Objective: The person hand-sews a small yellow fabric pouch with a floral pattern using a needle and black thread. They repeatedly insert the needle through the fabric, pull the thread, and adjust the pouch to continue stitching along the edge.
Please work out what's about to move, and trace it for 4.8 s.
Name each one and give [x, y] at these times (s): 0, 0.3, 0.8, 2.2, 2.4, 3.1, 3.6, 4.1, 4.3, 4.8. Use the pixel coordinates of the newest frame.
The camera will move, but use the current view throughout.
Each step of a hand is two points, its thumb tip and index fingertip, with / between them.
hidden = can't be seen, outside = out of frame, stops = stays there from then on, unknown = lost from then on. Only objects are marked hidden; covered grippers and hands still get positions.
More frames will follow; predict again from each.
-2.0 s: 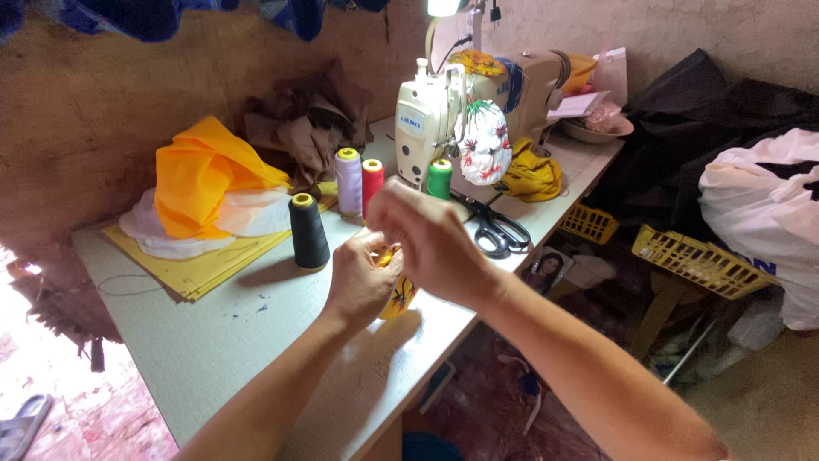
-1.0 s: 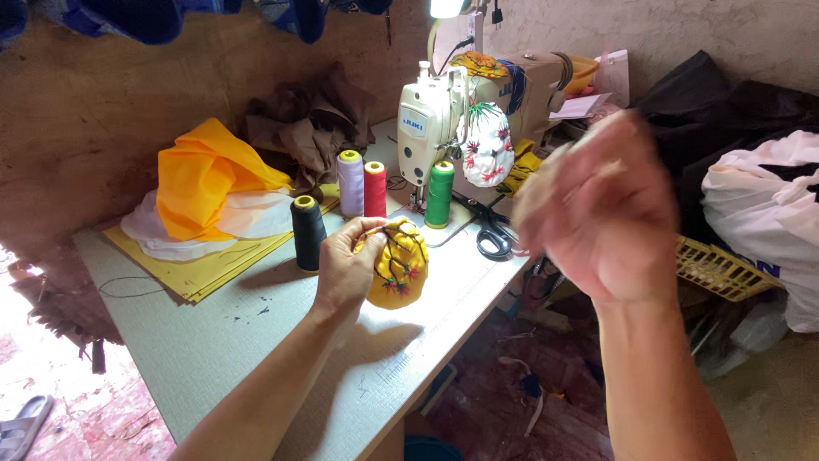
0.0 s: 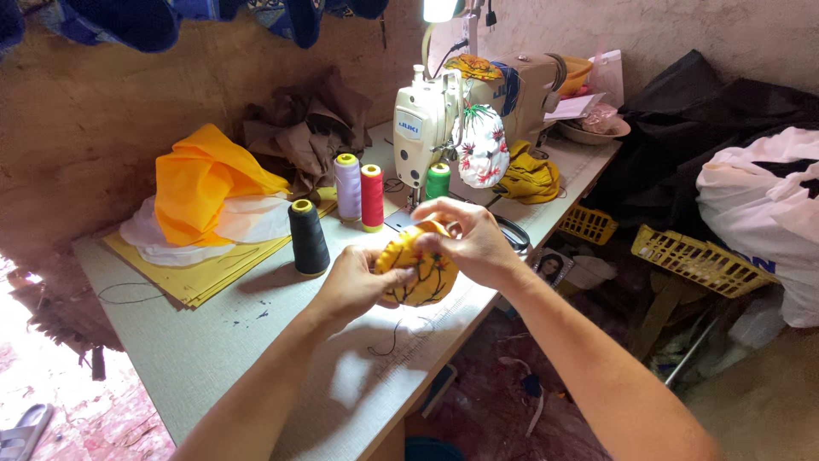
yellow floral fabric pouch: [417, 265] [408, 240] [400, 220] [414, 238] [415, 237] [424, 235] [412, 239] [414, 268] [424, 280] [418, 271]
sewing needle with black thread: [390, 341] [390, 341] [419, 280] [424, 271] [424, 271] [428, 269] [420, 267] [423, 252] [449, 243] [382, 262]
left hand: [410, 270]/[410, 262] [399, 244]/[401, 244] [400, 253]/[398, 214] [413, 267]/[410, 234] [414, 265]/[411, 233] [414, 268]/[414, 231] [419, 275]/[412, 233] [420, 293]/[425, 255] [412, 302]/[429, 260] [379, 262]/[370, 270]
right hand: [417, 242]/[416, 218] [416, 236]/[413, 219] [441, 225]/[440, 206] [442, 280]/[426, 269] [444, 281]/[426, 270] [438, 270]/[431, 265] [425, 273]/[421, 255] [419, 229]/[419, 235] [462, 198]/[463, 200] [444, 242]/[444, 243]

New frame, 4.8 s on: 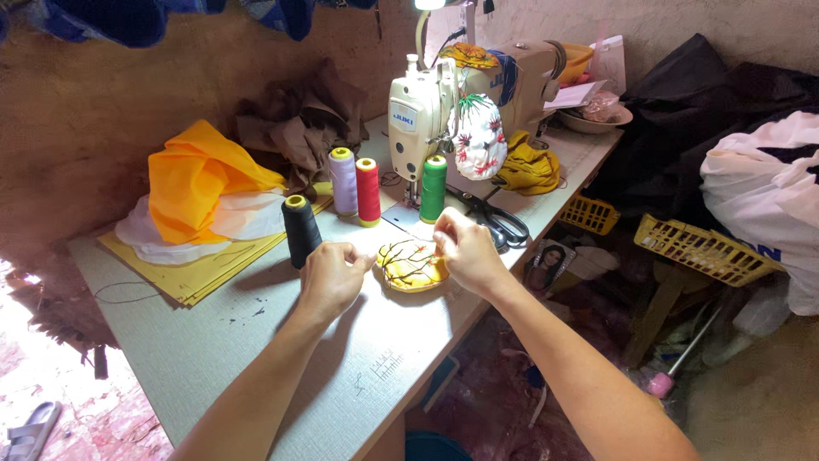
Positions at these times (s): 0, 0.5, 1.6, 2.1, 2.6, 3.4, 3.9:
yellow floral fabric pouch: [412, 265] [395, 272] [398, 261] [397, 266] [393, 258] [391, 256] [401, 266]
sewing needle with black thread: [376, 257] [379, 262] [382, 242] [386, 247] [374, 250] [372, 242] [384, 247]
left hand: [373, 257]/[365, 266] [375, 262]/[379, 271] [380, 242]/[389, 241] [386, 258]/[389, 244] [365, 257]/[355, 277] [366, 246]/[368, 231] [376, 246]/[378, 228]
right hand: [438, 235]/[438, 236] [395, 267]/[399, 261] [405, 256]/[410, 250] [394, 253]/[397, 255] [400, 265]/[407, 268] [399, 277]/[403, 275] [402, 260]/[402, 260]

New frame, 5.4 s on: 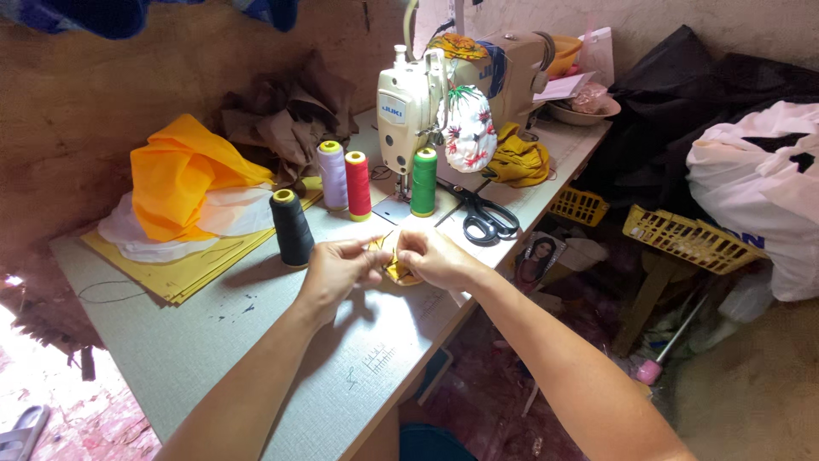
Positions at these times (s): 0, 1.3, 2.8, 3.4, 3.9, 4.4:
yellow floral fabric pouch: [401, 265] [414, 250] [412, 255] [405, 249] stops
sewing needle with black thread: [384, 242] [396, 234] [397, 249] [382, 240] [402, 253] [389, 237]
left hand: [382, 254]/[385, 236] [395, 244]/[399, 230] [390, 275]/[385, 275] [365, 228]/[377, 217] [403, 261]/[409, 243] [369, 228]/[377, 218]
right hand: [401, 259]/[402, 261] [417, 263]/[417, 263] [420, 258]/[418, 259] [414, 270]/[401, 264] [416, 255]/[419, 251] [424, 267]/[407, 260]

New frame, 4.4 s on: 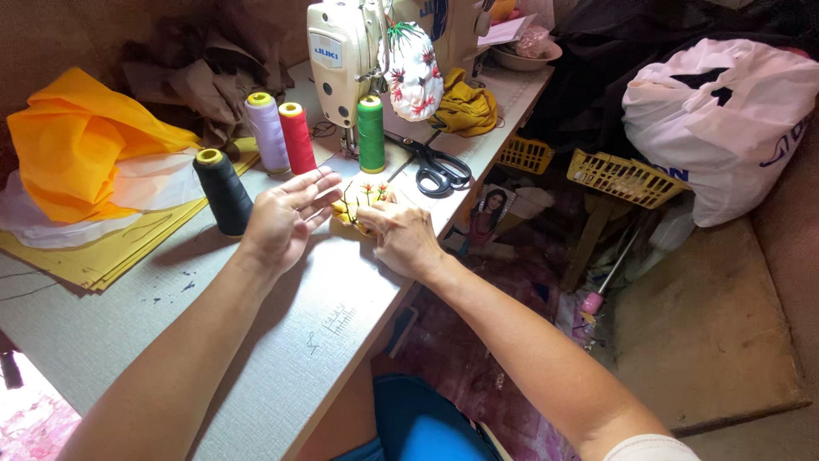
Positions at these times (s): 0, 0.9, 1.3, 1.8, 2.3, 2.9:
sewing needle with black thread: [340, 196] [331, 208] [347, 195] [339, 211] [351, 202] [355, 213]
left hand: [318, 187]/[326, 176] [328, 207]/[329, 211] [335, 200]/[340, 182] [339, 218]/[335, 219] [338, 201]/[345, 184] [359, 231]/[351, 226]

